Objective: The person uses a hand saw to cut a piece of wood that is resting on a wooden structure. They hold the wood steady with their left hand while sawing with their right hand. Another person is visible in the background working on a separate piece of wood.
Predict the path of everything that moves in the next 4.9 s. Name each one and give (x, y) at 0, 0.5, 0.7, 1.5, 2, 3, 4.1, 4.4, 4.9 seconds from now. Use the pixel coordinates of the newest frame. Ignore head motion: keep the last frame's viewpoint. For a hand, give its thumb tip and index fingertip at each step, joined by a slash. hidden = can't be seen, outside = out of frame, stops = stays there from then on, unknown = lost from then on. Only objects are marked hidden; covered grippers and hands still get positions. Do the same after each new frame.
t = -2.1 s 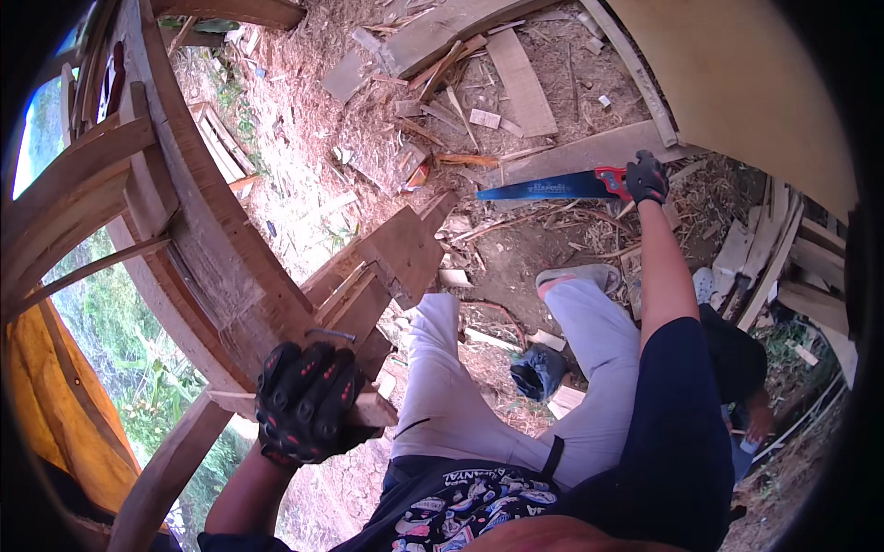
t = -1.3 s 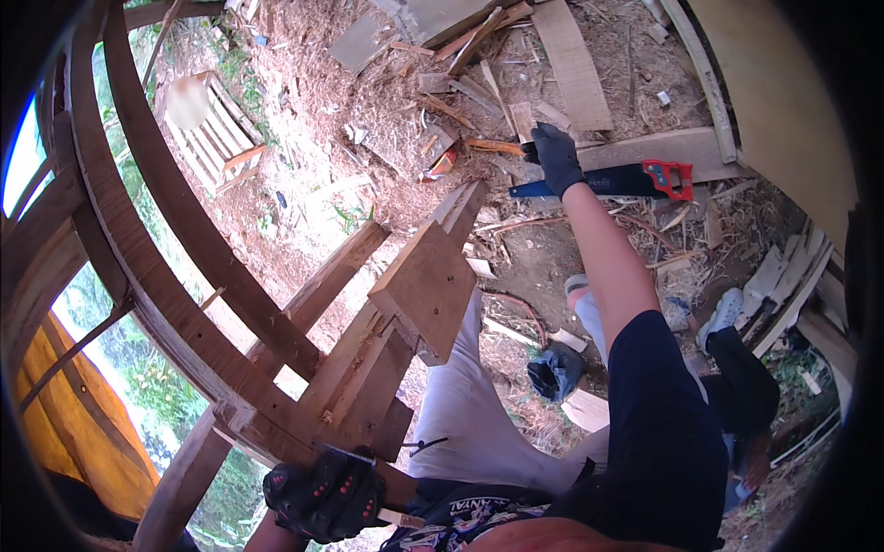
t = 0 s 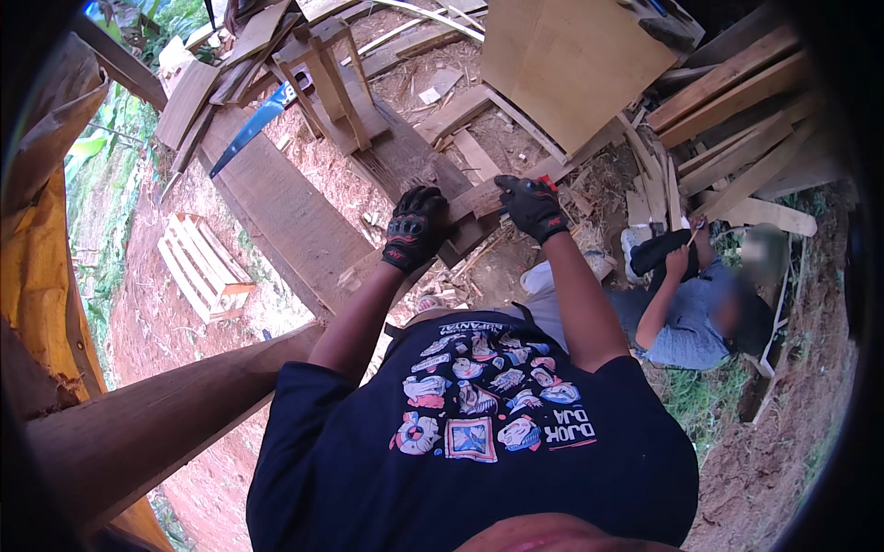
hand saw with red handle: (544, 185) (544, 185) (544, 185) (544, 185) (544, 185) (501, 210) (579, 264) (571, 276) (573, 268)
long narrow wooden strip: (414, 237) (403, 238) (402, 240) (412, 236) (429, 229) (435, 231) (392, 241) (383, 238) (385, 236)
small wooden block: (478, 197) (479, 199) (484, 195) (491, 193) (483, 196) (471, 226) (471, 208) stops
left hand: (453, 230)/(443, 201) (478, 226)/(459, 186) (487, 218)/(472, 190) (475, 217)/(462, 190) (461, 228)/(453, 196) (455, 252)/(446, 230) (467, 221)/(454, 194) stops
right hand: (500, 198)/(497, 181) (495, 204)/(505, 193) (512, 215)/(518, 199) (484, 219)/(480, 198) (546, 241)/(547, 242) (536, 195)/(541, 189) (594, 307)/(615, 278) (583, 323)/(603, 291) (585, 309)/(603, 281)

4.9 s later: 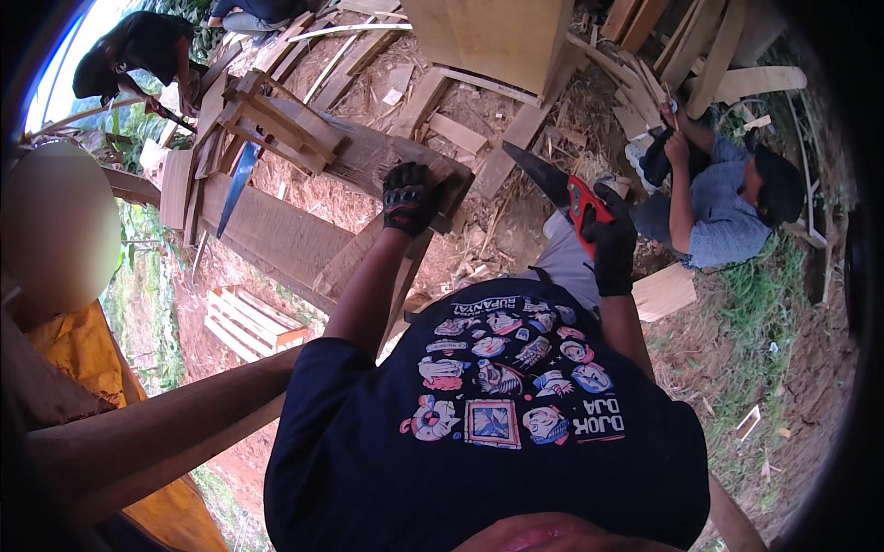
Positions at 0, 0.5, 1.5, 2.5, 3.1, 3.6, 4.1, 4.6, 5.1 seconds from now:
hand saw with red handle: (558, 188) (559, 182) (537, 166) (451, 207) (457, 207) (463, 213) (464, 212) (471, 217) (430, 190)
small wooden block: (441, 170) (428, 181) stops
left hand: (448, 188)/(425, 170) (429, 211)/(394, 175) (402, 216)/(398, 205) stops
right hand: (590, 226)/(597, 191) (596, 218)/(601, 183) (570, 203)/(568, 187) (518, 258)/(511, 226) (522, 261)/(518, 233) (526, 266)/(521, 240) (527, 269)/(523, 242) (529, 270)/(522, 256) (486, 241)/(475, 223)

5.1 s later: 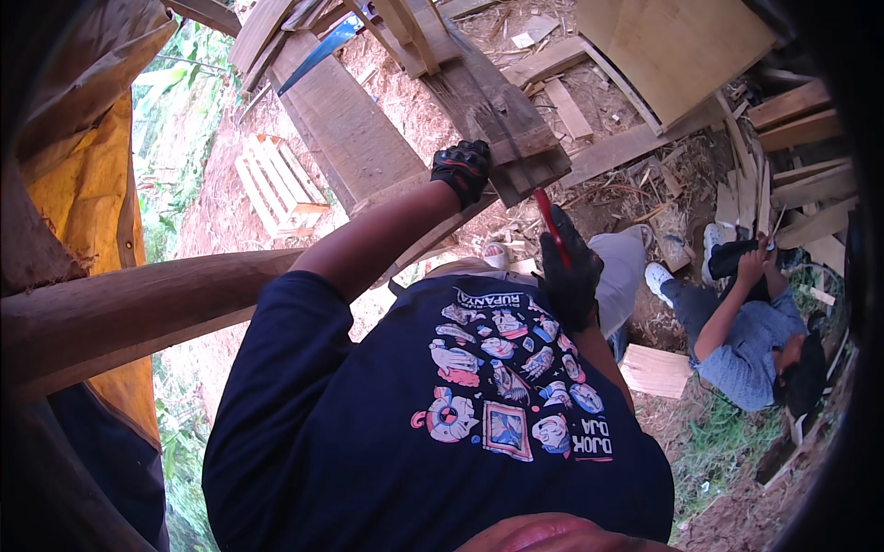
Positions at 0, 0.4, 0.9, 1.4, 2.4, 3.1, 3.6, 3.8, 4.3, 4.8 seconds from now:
hand saw with red handle: (522, 160) (529, 169) (517, 145) (513, 136) (525, 166) (517, 148) (516, 141) (535, 189) (528, 175) (513, 136)
right hand: (547, 243)/(549, 221) (555, 250)/(558, 230) (543, 221)/(547, 199) (541, 217)/(545, 193) (548, 243)/(554, 221) (543, 222)/(548, 199) (540, 214)/(547, 190) (557, 264)/(562, 240) (548, 251)/(556, 226) (537, 208)/(539, 191)

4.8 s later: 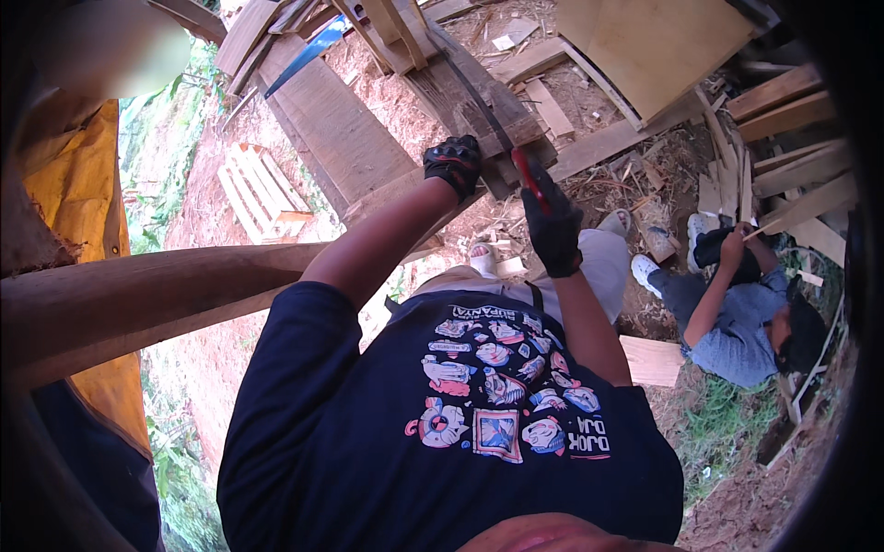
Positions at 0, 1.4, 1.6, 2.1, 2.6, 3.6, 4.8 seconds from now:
hand saw with red handle: (500, 131) (703, 225) (701, 231) (667, 219) (608, 163) (603, 170) (562, 100)
long narrow wooden strip: (441, 171) (444, 180) (444, 185) (459, 170) (442, 161) (472, 147) (474, 149)
small wooden block: (508, 137) (527, 135) (524, 129) (465, 79) stops
left hand: (472, 164)/(467, 150) (537, 147)/(515, 130) (528, 139)/(511, 133) (475, 100)/(445, 76) (472, 154)/(466, 140) (524, 154)/(491, 135) (533, 137)/(518, 99)
right hand: (525, 200)/(527, 183) (697, 331)/(714, 312) (692, 328)/(711, 310) (669, 308)/(690, 290) (658, 272)/(667, 240) (626, 259)/(641, 231) (581, 153)/(587, 137)

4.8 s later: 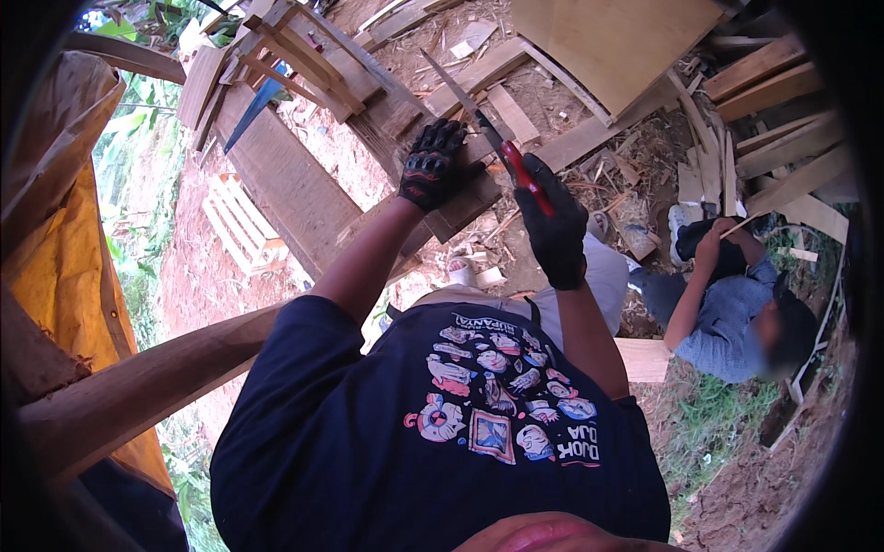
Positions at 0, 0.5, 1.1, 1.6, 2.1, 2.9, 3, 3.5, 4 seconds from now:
hand saw with red handle: (495, 138) (474, 130) (478, 141) (479, 142) (500, 176) (548, 207) (542, 207) (534, 208) (518, 178)
long narrow wooden strip: (423, 186) (423, 186) (425, 187) (425, 187) (426, 184) (432, 171) (431, 173) (440, 185) (439, 178)
left hand: (481, 166)/(464, 127) (481, 168)/(466, 126) (481, 168)/(466, 128) (481, 165)/(468, 127) (481, 164)/(467, 126) (471, 154)/(469, 132) (473, 157)/(468, 135) (494, 169)/(479, 147) (494, 171)/(485, 149)
right hand: (519, 194)/(525, 175) (502, 183)/(507, 162) (505, 200)/(510, 178) (510, 205)/(514, 183) (526, 247)/(531, 225) (567, 304)/(580, 279) (560, 309)/(569, 287) (542, 301)/(546, 288) (542, 254)/(551, 229)

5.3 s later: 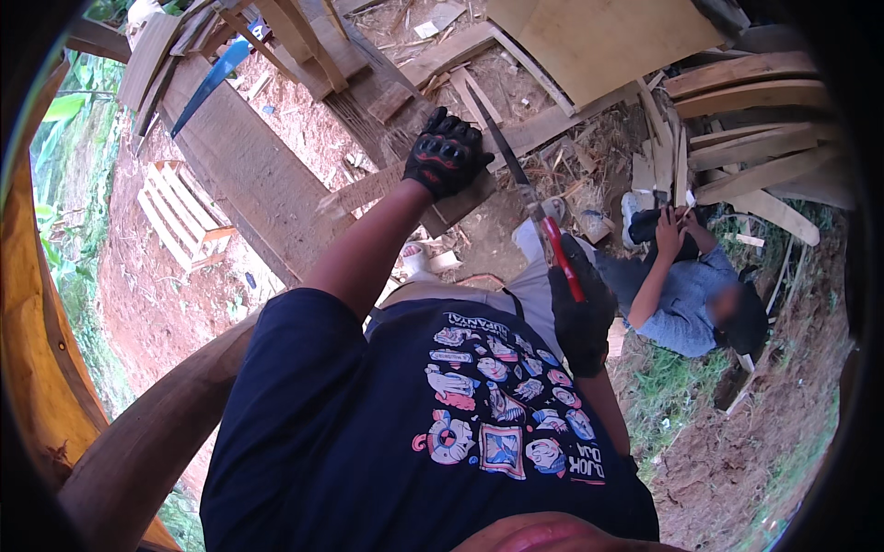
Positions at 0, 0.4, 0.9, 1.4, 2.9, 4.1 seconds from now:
hand saw with red handle: (526, 190) (539, 194) (536, 226) (512, 109) (557, 216) (498, 119)
right hand: (554, 273)/(565, 241) (571, 276)/(582, 249) (565, 328)/(574, 306) (539, 164)/(548, 142) (580, 307)/(597, 280) (517, 183)/(525, 162)

